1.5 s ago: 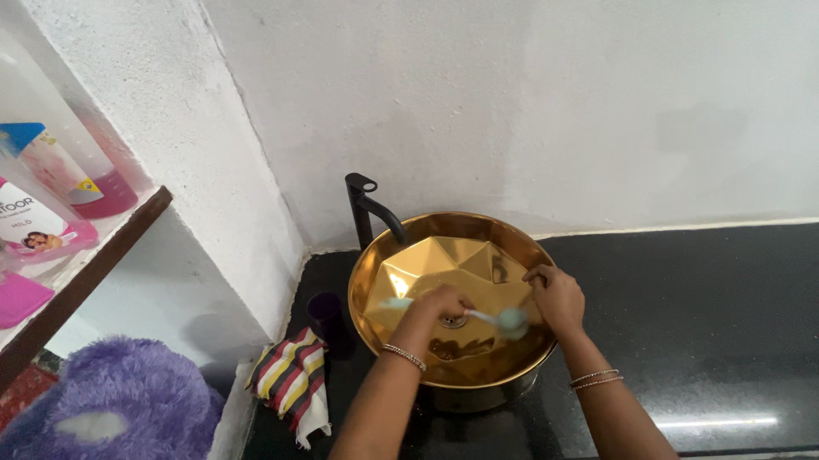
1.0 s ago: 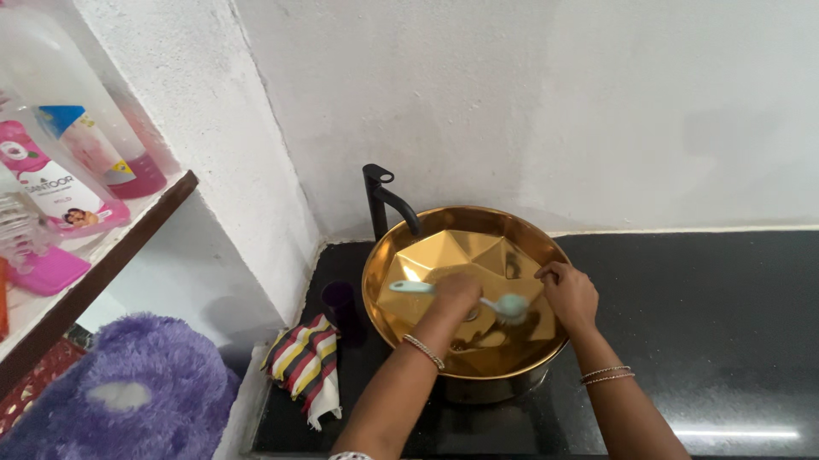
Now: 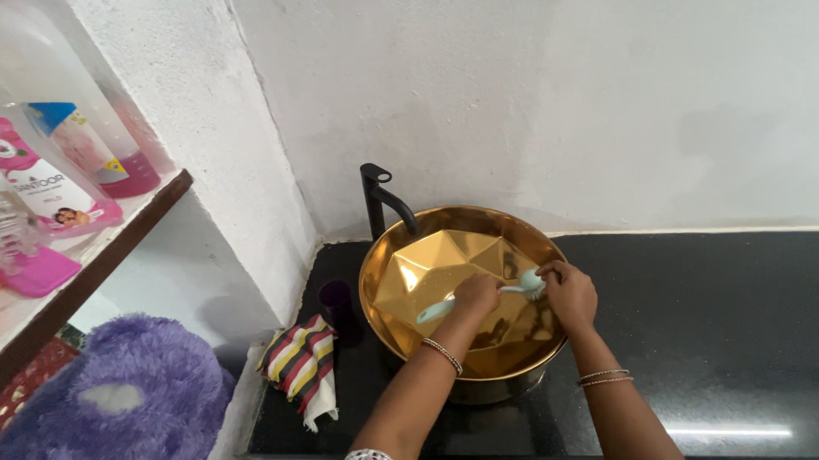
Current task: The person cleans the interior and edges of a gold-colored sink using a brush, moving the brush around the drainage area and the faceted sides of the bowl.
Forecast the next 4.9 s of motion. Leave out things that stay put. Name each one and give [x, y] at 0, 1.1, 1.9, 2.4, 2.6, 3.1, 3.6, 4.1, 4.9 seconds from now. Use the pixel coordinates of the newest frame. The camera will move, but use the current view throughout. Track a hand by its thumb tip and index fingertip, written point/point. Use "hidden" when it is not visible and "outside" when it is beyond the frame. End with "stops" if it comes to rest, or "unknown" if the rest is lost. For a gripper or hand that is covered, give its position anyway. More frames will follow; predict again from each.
mint green scrub brush: [484, 295] [466, 305] [475, 311] [427, 318] [437, 322] [442, 306] [465, 303] [447, 325] [457, 317]
left hand: [501, 294]/[504, 289] [474, 307]/[485, 303] [479, 317]/[496, 312] [443, 327]/[449, 332] [449, 330]/[448, 330] [469, 309]/[464, 304] [484, 328]/[482, 319] [463, 330]/[467, 324] [474, 312]/[474, 312]

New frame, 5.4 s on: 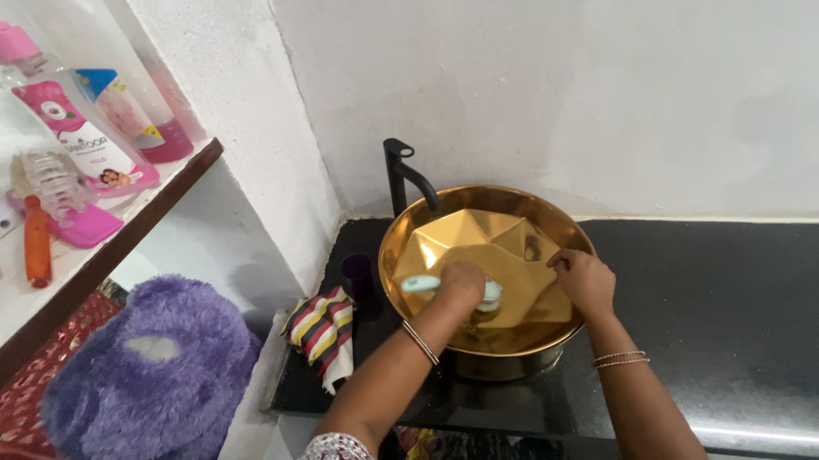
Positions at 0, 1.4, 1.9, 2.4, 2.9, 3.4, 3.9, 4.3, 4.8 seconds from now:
mint green scrub brush: [454, 286] [522, 265] [502, 261] [528, 226] [534, 232] [490, 222] [484, 233] [464, 232] [464, 240]
left hand: [471, 294]/[471, 288] [526, 266]/[526, 265] [507, 250]/[513, 249] [530, 240]/[522, 218] [450, 234]/[446, 213] [387, 227]/[389, 219] [385, 231]/[391, 228] stops
right hand: [559, 259]/[552, 262] [569, 256]/[559, 255] [564, 258]/[559, 258] [548, 263]/[557, 244] [551, 260]/[550, 240] [509, 239]/[504, 220] [497, 246]/[493, 228] [483, 244]/[474, 230] [484, 255]/[480, 242]

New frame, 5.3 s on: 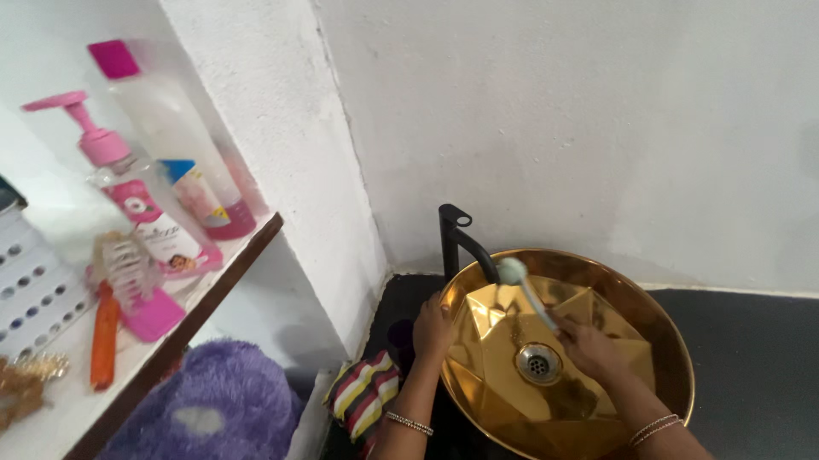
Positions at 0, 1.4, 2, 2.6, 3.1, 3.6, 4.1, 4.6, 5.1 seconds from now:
mint green scrub brush: [539, 309] [513, 314] [513, 314] [544, 293] [531, 308] [548, 297] [559, 290] [558, 299] [561, 299]
left hand: [445, 306]/[439, 294] [452, 268]/[449, 252] [451, 265]/[447, 249] [453, 266]/[445, 251] [456, 269]/[447, 254] [452, 269]/[444, 251] [452, 269]/[443, 251] [452, 267]/[444, 247] [454, 259]/[458, 250]
right hand: [558, 333]/[555, 312] [534, 337]/[526, 316] [532, 329]/[525, 309] [561, 308]/[557, 296] [549, 325]/[542, 309] [562, 313]/[558, 299] [572, 310]/[572, 297] [578, 314]/[577, 302] [582, 313]/[583, 304]

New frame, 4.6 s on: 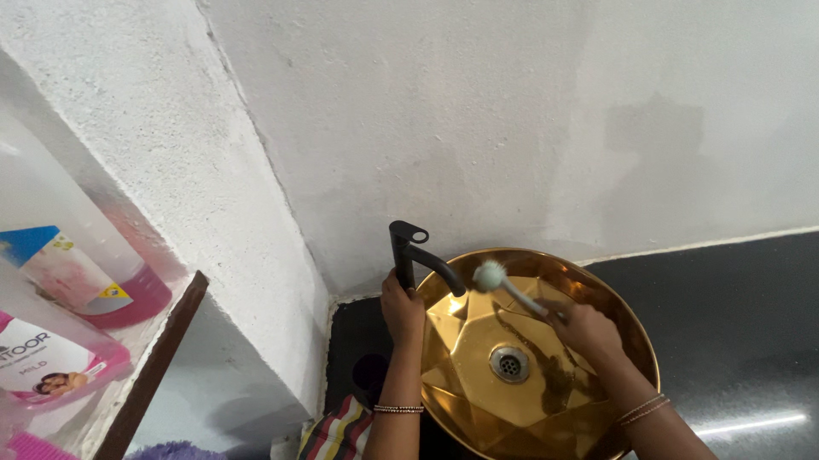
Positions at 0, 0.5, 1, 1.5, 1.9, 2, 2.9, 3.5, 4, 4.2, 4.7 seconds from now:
mint green scrub brush: [525, 300] [527, 299] [530, 296] [520, 301] [514, 294] [512, 287] [489, 290] [512, 301] [537, 314] [519, 300] [530, 314]
left hand: [410, 289]/[397, 268] [415, 282]/[418, 272] [438, 294]/[444, 291] [478, 312]/[489, 309] [519, 278]/[521, 286] [514, 281]/[516, 282] [506, 287]/[503, 285] [528, 303]/[526, 305] [559, 316]/[555, 313] [536, 301]/[537, 298] [538, 317]/[540, 314]
right hand: [548, 312]/[542, 299] [552, 310]/[548, 299] [548, 313]/[550, 309] [542, 316]/[540, 306] [532, 310]/[526, 297] [536, 307]/[534, 305] [607, 274]/[603, 273] stops

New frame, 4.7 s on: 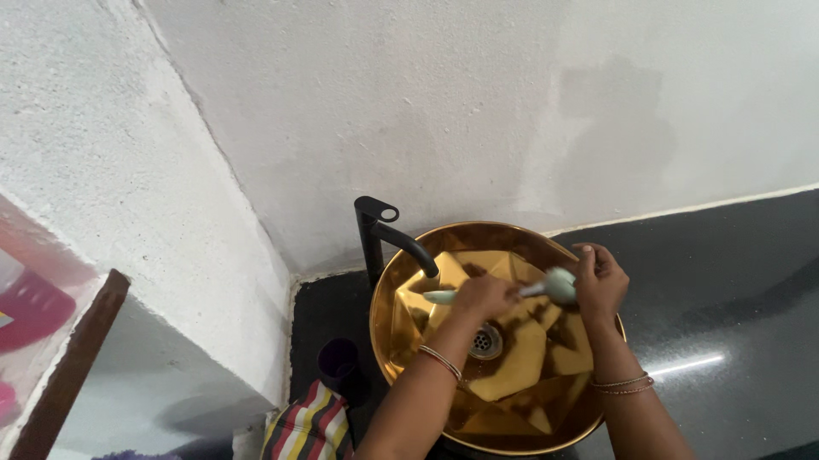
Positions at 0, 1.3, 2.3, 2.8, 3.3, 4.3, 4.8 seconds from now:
mint green scrub brush: [504, 293] [460, 292] [503, 304] [507, 284] [526, 317] [516, 303] [516, 309]
left hand: [512, 296]/[513, 292] [475, 286]/[472, 289] [520, 309]/[523, 304] [525, 279]/[529, 278] [545, 320]/[545, 320] [532, 295]/[532, 296] [534, 312]/[534, 313]
right hand: [588, 248]/[577, 248] [584, 249]/[573, 250] [589, 249]/[578, 250] [615, 294]/[605, 279] [623, 291]/[610, 278] [629, 286]/[615, 281] [615, 281]/[604, 277]

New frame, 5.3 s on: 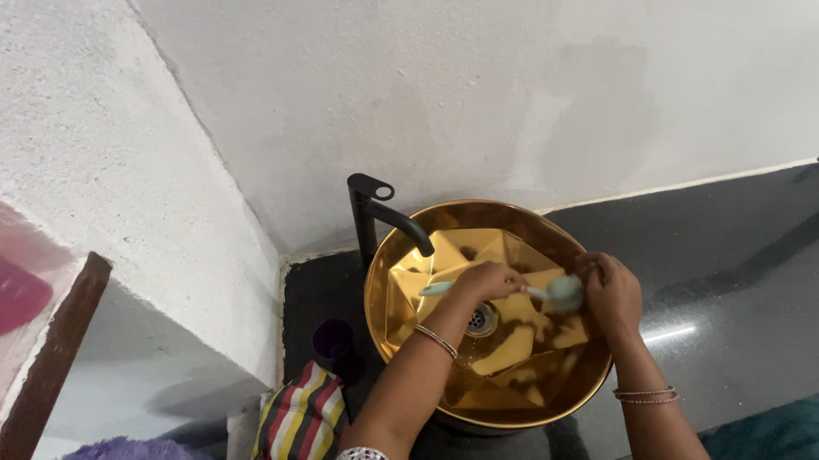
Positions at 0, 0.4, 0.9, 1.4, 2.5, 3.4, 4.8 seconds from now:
mint green scrub brush: [504, 289] [487, 275] [514, 256] [536, 272] [526, 310] [526, 310] [494, 300]
left hand: [524, 288]/[525, 286] [501, 272]/[506, 273] [511, 236]/[503, 231] [493, 264]/[489, 250] [398, 201]/[390, 178] [391, 177]/[389, 177] [346, 274]/[347, 267]
right hand: [591, 263]/[582, 258] [569, 273]/[564, 265] [544, 290]/[543, 278] [560, 303]/[561, 283] [437, 278]/[422, 265] [429, 226]/[437, 231] [432, 303]/[431, 314]

